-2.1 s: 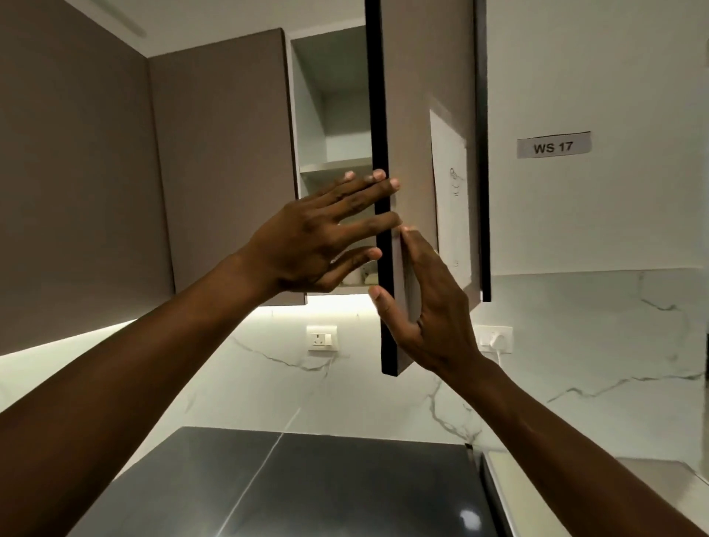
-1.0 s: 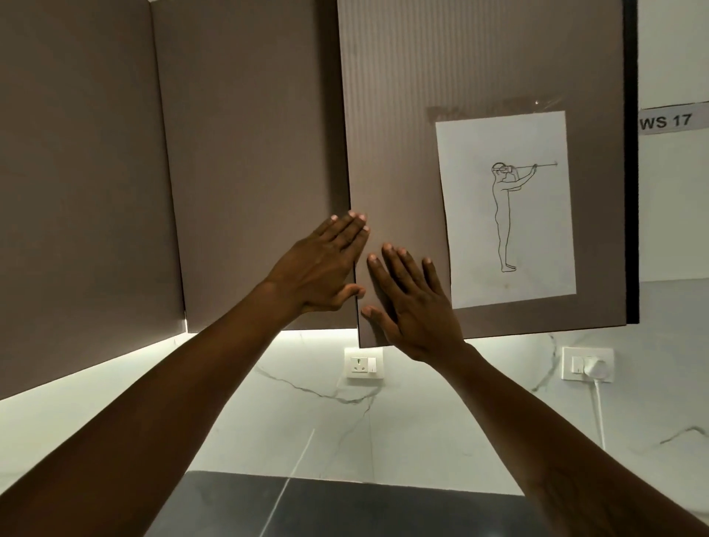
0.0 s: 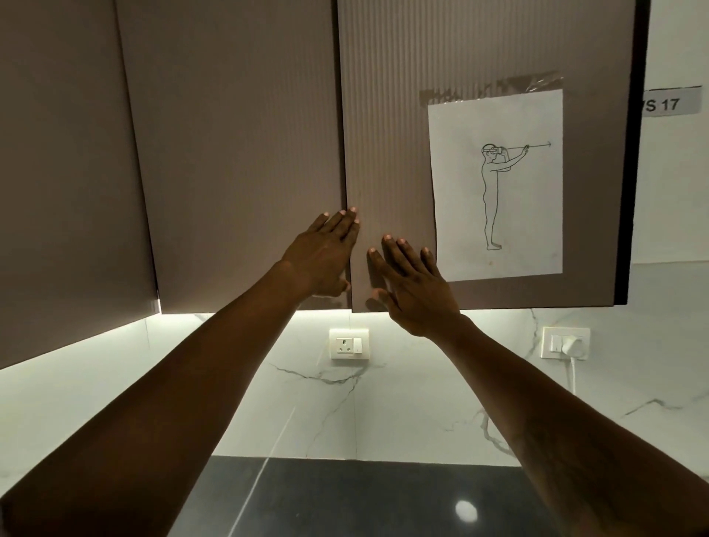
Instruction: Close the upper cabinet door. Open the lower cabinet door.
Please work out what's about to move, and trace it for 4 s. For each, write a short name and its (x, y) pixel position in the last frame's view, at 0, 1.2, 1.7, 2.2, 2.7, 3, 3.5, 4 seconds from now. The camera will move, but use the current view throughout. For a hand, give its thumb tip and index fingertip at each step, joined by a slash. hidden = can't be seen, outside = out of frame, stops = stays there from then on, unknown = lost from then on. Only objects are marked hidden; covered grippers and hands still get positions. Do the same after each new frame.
left hand: (350, 283)/(357, 217) outside outside outside outside outside unknown
right hand: (378, 288)/(377, 251) outside outside outside outside outside outside unknown

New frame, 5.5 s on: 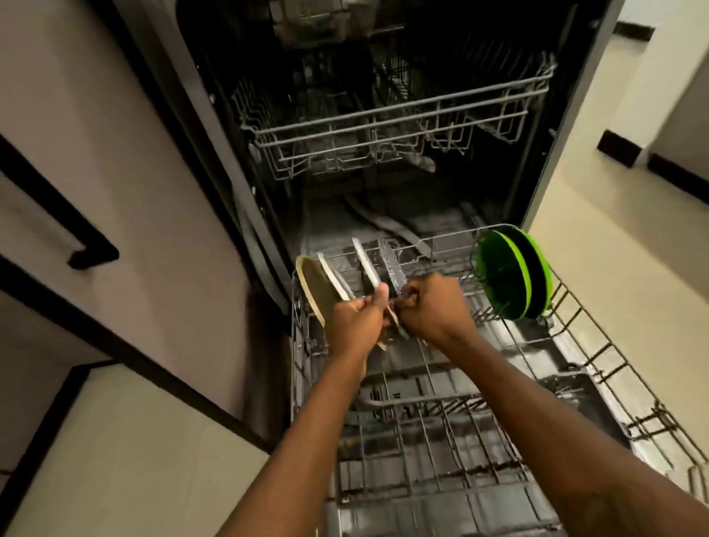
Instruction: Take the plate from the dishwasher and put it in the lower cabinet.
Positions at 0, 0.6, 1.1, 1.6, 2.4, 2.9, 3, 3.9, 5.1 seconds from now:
gray speckled plate: (394, 275) (458, 431) (423, 399) (427, 407) (437, 392) hidden hidden hidden hidden
white plate: (370, 271) (370, 271) (370, 271) (391, 274) (424, 325) (456, 354) (465, 367) (439, 354) hidden
white plate: (338, 281) (338, 281) (338, 281) (338, 281) (338, 281) (338, 281) (338, 281) (400, 310) (428, 352)
left hand: (382, 287)/(388, 313) (368, 336)/(377, 361) (365, 341)/(364, 351) (358, 332)/(361, 342) (374, 324)/(390, 324) (390, 359)/(397, 335) (394, 366)/(400, 352) (361, 332)/(371, 339) (362, 338)/(374, 342)
right hand: (396, 302)/(411, 313) (360, 415)/(378, 401) (371, 299)/(396, 308) (394, 262)/(402, 259) (405, 407)/(401, 391) (376, 318)/(370, 320) (362, 312)/(371, 315) (417, 340)/(409, 328) (450, 323)/(478, 318)

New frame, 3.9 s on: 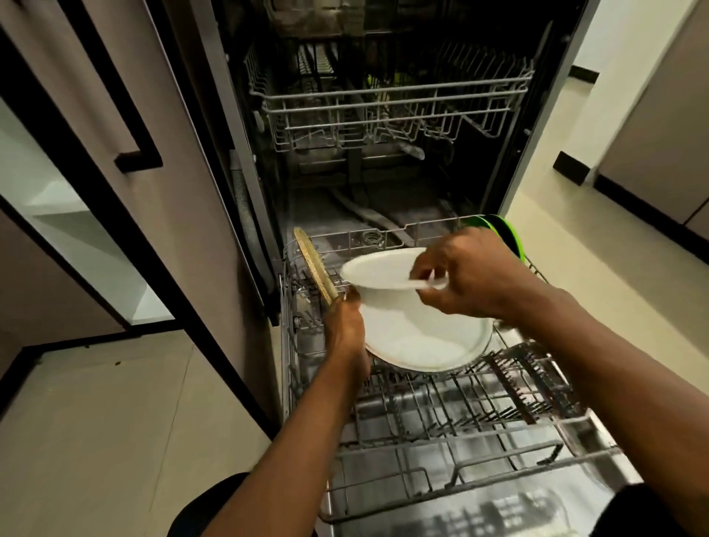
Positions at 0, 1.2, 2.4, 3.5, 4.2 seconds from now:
white plate: (399, 269) (416, 320) (424, 359) (390, 344) (411, 366)
tan speckled plate: (316, 266) (316, 266) (328, 263) (397, 280) (404, 303)
left hand: (359, 292)/(368, 300) (360, 298)/(369, 306) (361, 335)/(369, 333) (332, 280)/(357, 282) (360, 292)/(363, 283)
right hand: (420, 285)/(411, 278) (441, 287)/(464, 286) (345, 289)/(331, 264) (407, 292)/(406, 271) (454, 263)/(460, 277)

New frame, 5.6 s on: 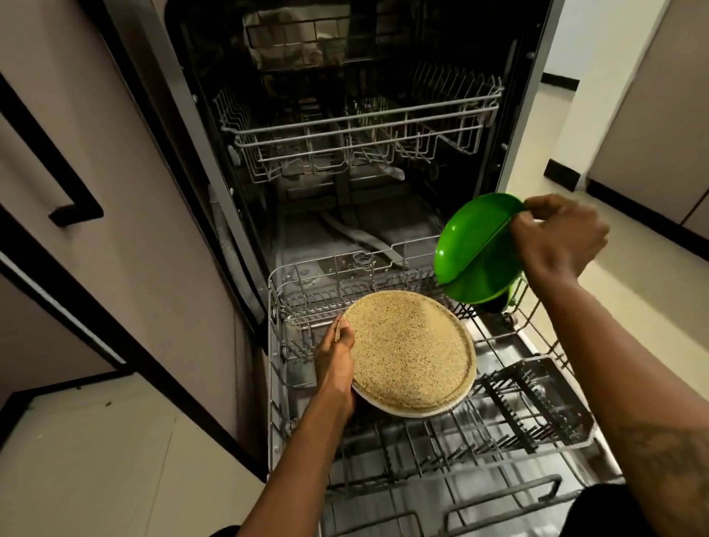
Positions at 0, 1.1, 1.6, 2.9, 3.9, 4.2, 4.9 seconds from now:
white plate: (410, 413) (422, 411) (427, 418) (415, 416) (402, 397) (395, 398) (394, 399)
tan speckled plate: (407, 350) (418, 399) (425, 407) (415, 404) (398, 387) (390, 387) (391, 388)
green leaf-pattern plate: (481, 248) (416, 338) (421, 344) (421, 345) (396, 377) hidden hidden
green leaf-pattern plate: (498, 303) (481, 266) (482, 264) (487, 235) (396, 316) (389, 325) (388, 325)
left hand: (355, 317)/(349, 308) (348, 326)/(358, 319) (354, 331)/(360, 324) (354, 331)/(363, 322) (333, 325)/(346, 316) (325, 323)/(338, 318) (329, 327)/(338, 323)
right hand: (529, 212)/(526, 198) (502, 271)/(513, 255) (508, 269)/(512, 267) (489, 228)/(490, 216) (427, 282)/(433, 277) (418, 268)/(432, 242) (500, 198)/(515, 187)

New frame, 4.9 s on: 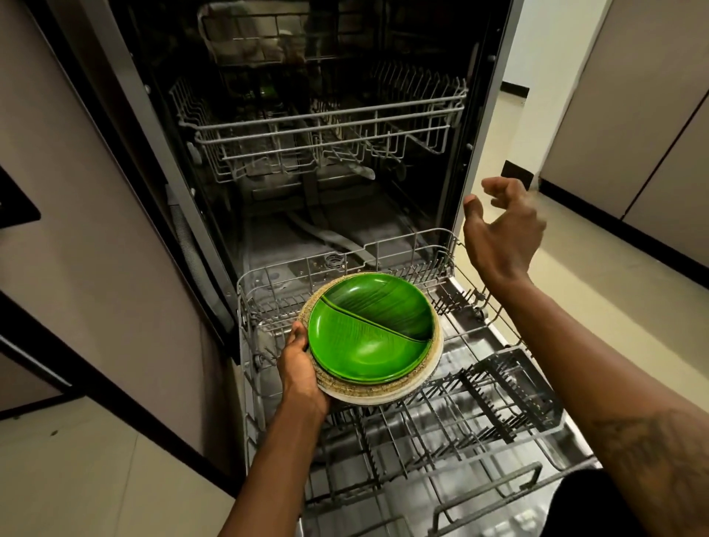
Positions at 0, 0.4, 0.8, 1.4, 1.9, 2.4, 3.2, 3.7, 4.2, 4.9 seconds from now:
white plate: (374, 401) (378, 399) (373, 391) (475, 37) hidden hidden hidden hidden hidden hidden
tan speckled plate: (371, 390) (373, 389) (367, 383) hidden hidden hidden hidden hidden outside (1, 210)
green leaf-pattern plate: (370, 327) (372, 324) (365, 313) outside hidden hidden hidden hidden outside outside
left hand: (305, 332)/(313, 327) (308, 327)/(318, 319) (295, 310)/(327, 306) unknown
right hand: (472, 195)/(485, 184) (466, 198)/(477, 189) (436, 195)/(454, 193) unknown

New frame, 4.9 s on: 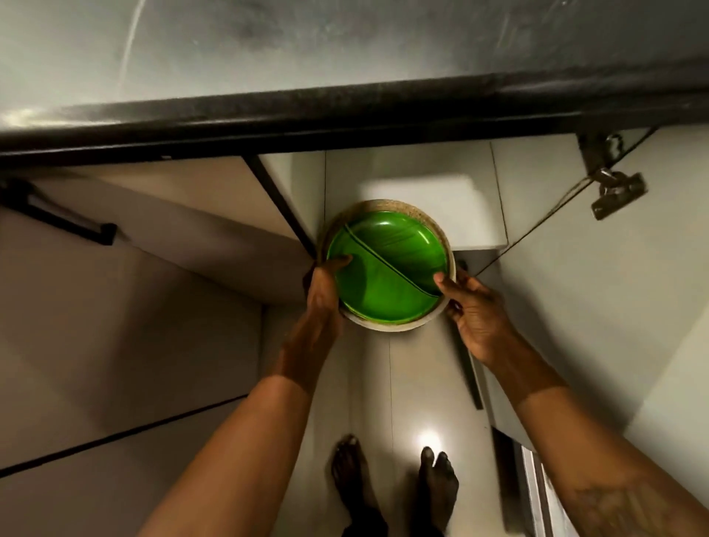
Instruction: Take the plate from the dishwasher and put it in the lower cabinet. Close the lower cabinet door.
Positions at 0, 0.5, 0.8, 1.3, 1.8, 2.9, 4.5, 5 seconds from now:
brown cabinet door with black handle: (604, 299) (604, 299) (604, 299) (604, 299) (604, 299) (601, 291) (453, 192) (460, 195)
tan speckled plate: (388, 206) (388, 194) (387, 270) (386, 231) (387, 226) (387, 226) hidden hidden
green leaf-pattern plate: (388, 267) (388, 252) (383, 215) (385, 186) (387, 178) (387, 178) hidden hidden
left hand: (358, 260)/(351, 255) (373, 259)/(363, 269) (369, 248)/(363, 260) (372, 207)/(366, 219) (381, 243)/(380, 248) (669, 522)/(680, 504) (304, 277)/(323, 273) (297, 256)/(316, 257)
right hand: (435, 285)/(437, 271) (433, 254)/(441, 255) (419, 248)/(433, 246) (411, 211)/(427, 226) (396, 252)/(409, 254) outside (294, 255)/(308, 251) (275, 237)/(304, 223)

